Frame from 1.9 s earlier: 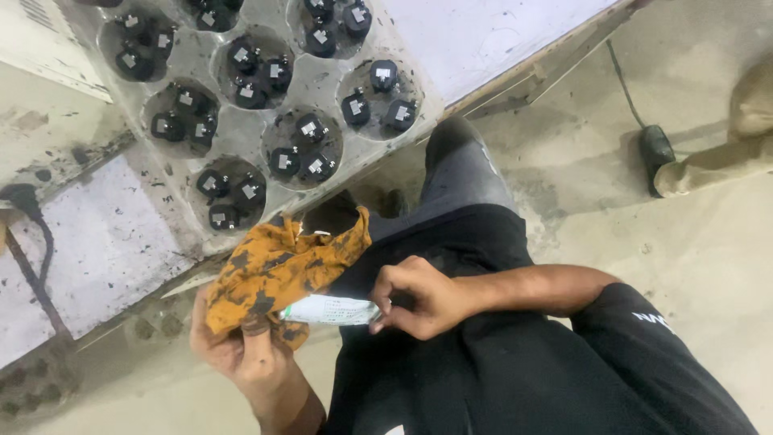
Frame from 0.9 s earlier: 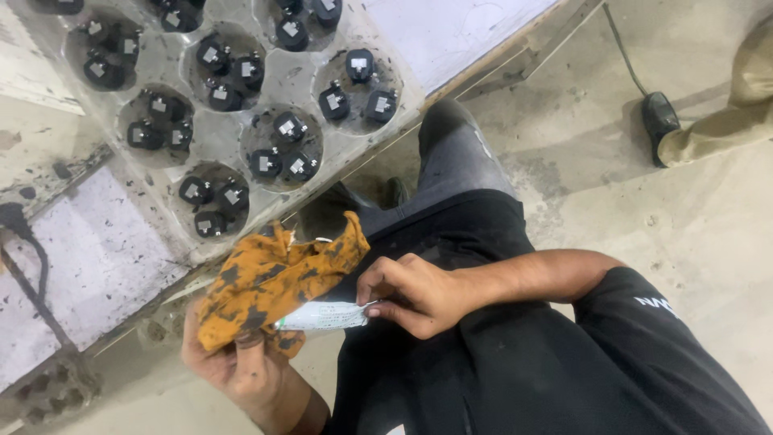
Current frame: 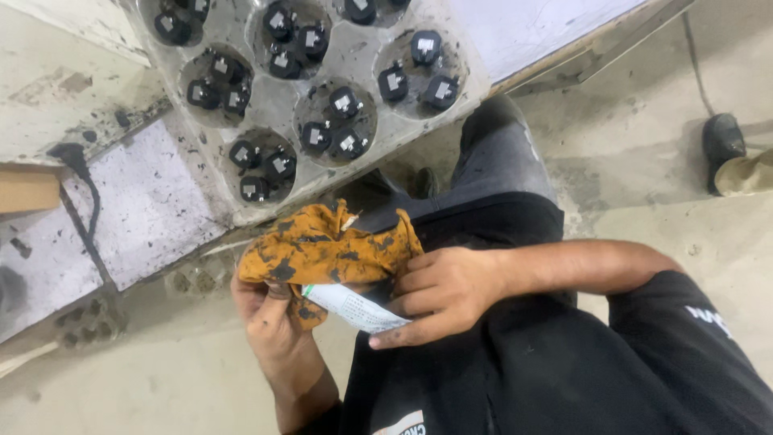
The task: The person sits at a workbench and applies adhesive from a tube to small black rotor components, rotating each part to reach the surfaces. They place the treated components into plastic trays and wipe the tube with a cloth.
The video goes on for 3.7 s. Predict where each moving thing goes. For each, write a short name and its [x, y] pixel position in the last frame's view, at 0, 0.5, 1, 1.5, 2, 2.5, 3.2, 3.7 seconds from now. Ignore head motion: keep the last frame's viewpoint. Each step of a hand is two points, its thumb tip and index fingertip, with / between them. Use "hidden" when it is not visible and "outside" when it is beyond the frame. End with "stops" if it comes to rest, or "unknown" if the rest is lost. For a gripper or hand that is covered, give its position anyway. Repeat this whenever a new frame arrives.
stained orange cloth: [324, 254] [241, 233] [277, 220] [276, 208] [213, 234] [241, 259] [267, 259] [267, 259]
blue and white adhesive tube: [350, 308] [279, 273] [289, 268] [277, 263] [246, 272] [281, 259] [309, 262] [307, 262]
left hand: [272, 277]/[273, 250] [198, 262]/[185, 238] [234, 238]/[240, 222] [231, 223]/[242, 205] [165, 272]/[190, 251] [219, 289]/[207, 280] [248, 281]/[241, 274] [248, 288]/[246, 275]
right hand: [400, 329]/[375, 343] [374, 271]/[348, 274] [326, 275]/[294, 302] [299, 279]/[276, 297] [293, 294]/[278, 284] [316, 264]/[304, 244] [337, 262]/[323, 247] [331, 266]/[318, 249]

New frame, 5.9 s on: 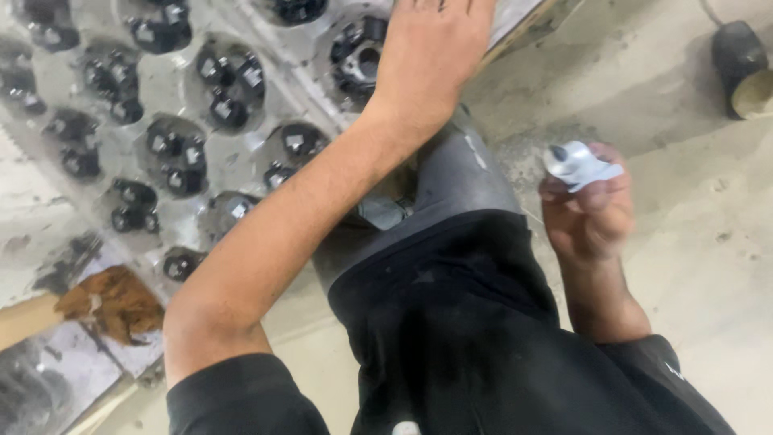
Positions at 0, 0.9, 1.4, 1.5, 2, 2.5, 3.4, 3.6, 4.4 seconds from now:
blue and white adhesive tube: [581, 166] [516, 206] [437, 288] [431, 295] [428, 288] [441, 293] [447, 293] [451, 304] [454, 295]
black rotor with metal hub: hidden [273, 291] [297, 287] [310, 291] [338, 290] [347, 280] [335, 283] [352, 283] [357, 278]
right hand: [596, 191]/[590, 159] [520, 232]/[531, 195] [453, 302]/[467, 273] [446, 311]/[458, 286] [447, 303]/[454, 287] [463, 297]/[463, 296] [460, 306]/[474, 301] [453, 323]/[478, 308] [465, 314]/[480, 298]

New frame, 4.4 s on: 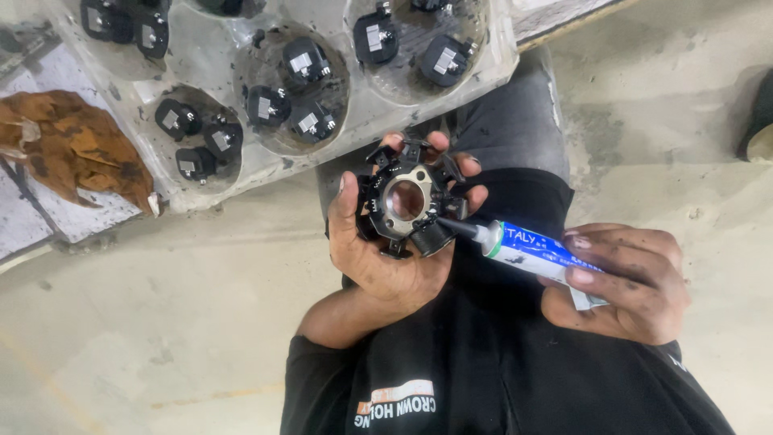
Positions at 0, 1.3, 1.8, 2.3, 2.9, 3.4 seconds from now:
blue and white adhesive tube: [534, 253] [680, 169] [644, 180] [544, 255] [533, 258] [534, 262]
black rotor with metal hub: [407, 199] outside stops
black rotor with metal hub: hidden hidden [491, 142] [413, 211] [429, 214] [428, 200]
right hand: [533, 277]/[578, 267] [693, 195]/[693, 175] [645, 208]/[670, 184] [551, 272]/[601, 266] [535, 272]/[580, 286] [532, 273]/[575, 290]

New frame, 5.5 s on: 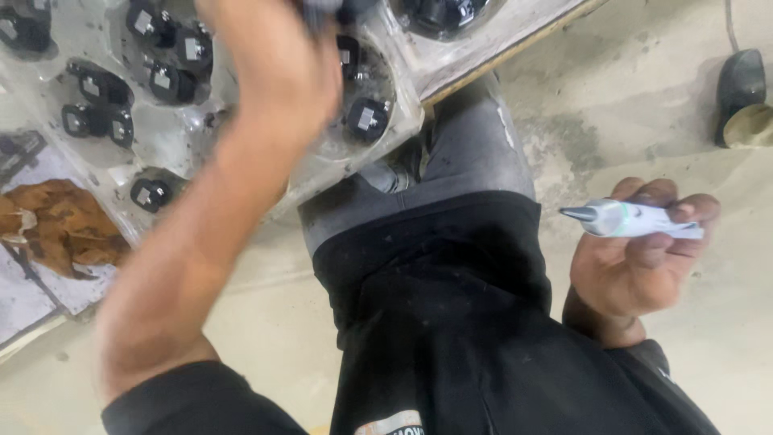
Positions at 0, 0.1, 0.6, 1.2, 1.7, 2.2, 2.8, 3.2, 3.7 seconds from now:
blue and white adhesive tube: [630, 220] [613, 213] [607, 184] [599, 196] [467, 292] [470, 295] [476, 294] [475, 298] [485, 302]
black rotor with metal hub: hidden hidden hidden [339, 78] [249, 263] [284, 294] [305, 267] [303, 263] [338, 252]
right hand: [653, 239]/[667, 224] [638, 228]/[649, 217] [634, 198]/[645, 187] [600, 225]/[635, 199] [488, 311]/[522, 292] [470, 308]/[506, 312] [470, 310]/[502, 324] [474, 311]/[505, 326] [487, 318]/[537, 325]

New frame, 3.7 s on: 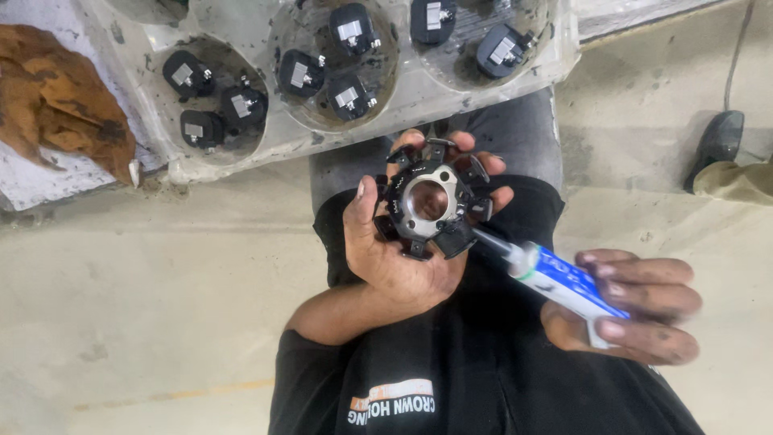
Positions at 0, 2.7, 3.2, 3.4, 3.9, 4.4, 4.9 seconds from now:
blue and white adhesive tube: [562, 283] [733, 222] [674, 231] [599, 246] [567, 272] stops
black rotor with metal hub: hidden outside [513, 181] [444, 165] [461, 208] [474, 202] [467, 192]
left hand: [360, 183]/[421, 160] outside [569, 148]/[527, 66] [435, 183]/[463, 99] [470, 255]/[493, 174] [479, 232]/[503, 166] [431, 214]/[473, 161]
right hand: [567, 299]/[615, 314] [741, 243]/[766, 241] [671, 251]/[712, 250] [620, 264]/[666, 261] [566, 286]/[614, 300] [558, 282]/[597, 303] [567, 283]/[606, 307]

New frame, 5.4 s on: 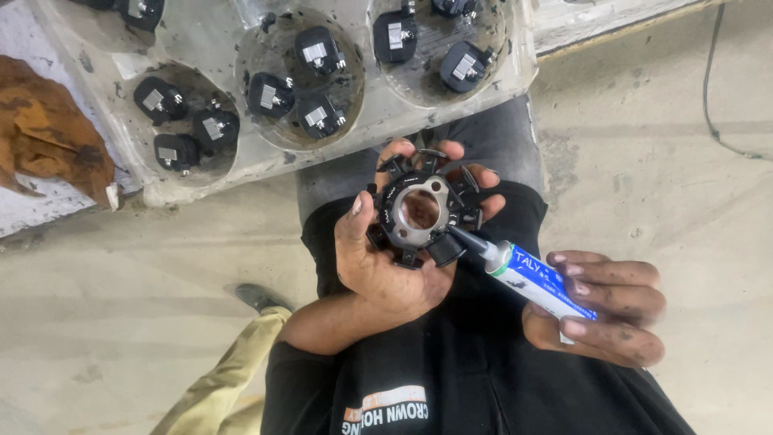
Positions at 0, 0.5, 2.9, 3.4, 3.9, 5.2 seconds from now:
blue and white adhesive tube: [536, 282] [536, 282] [694, 253] [605, 249] [534, 274] [531, 287]
black rotor with metal hub: [420, 209] [421, 207] outside outside outside hidden
black rotor with metal hub: hidden hidden hidden [416, 166] [416, 229] [418, 221]
right hand: [552, 309]/[589, 316] [540, 296]/[584, 313] [702, 268]/[737, 277] [603, 266]/[650, 267] [529, 289]/[576, 302] [532, 300]/[562, 317]

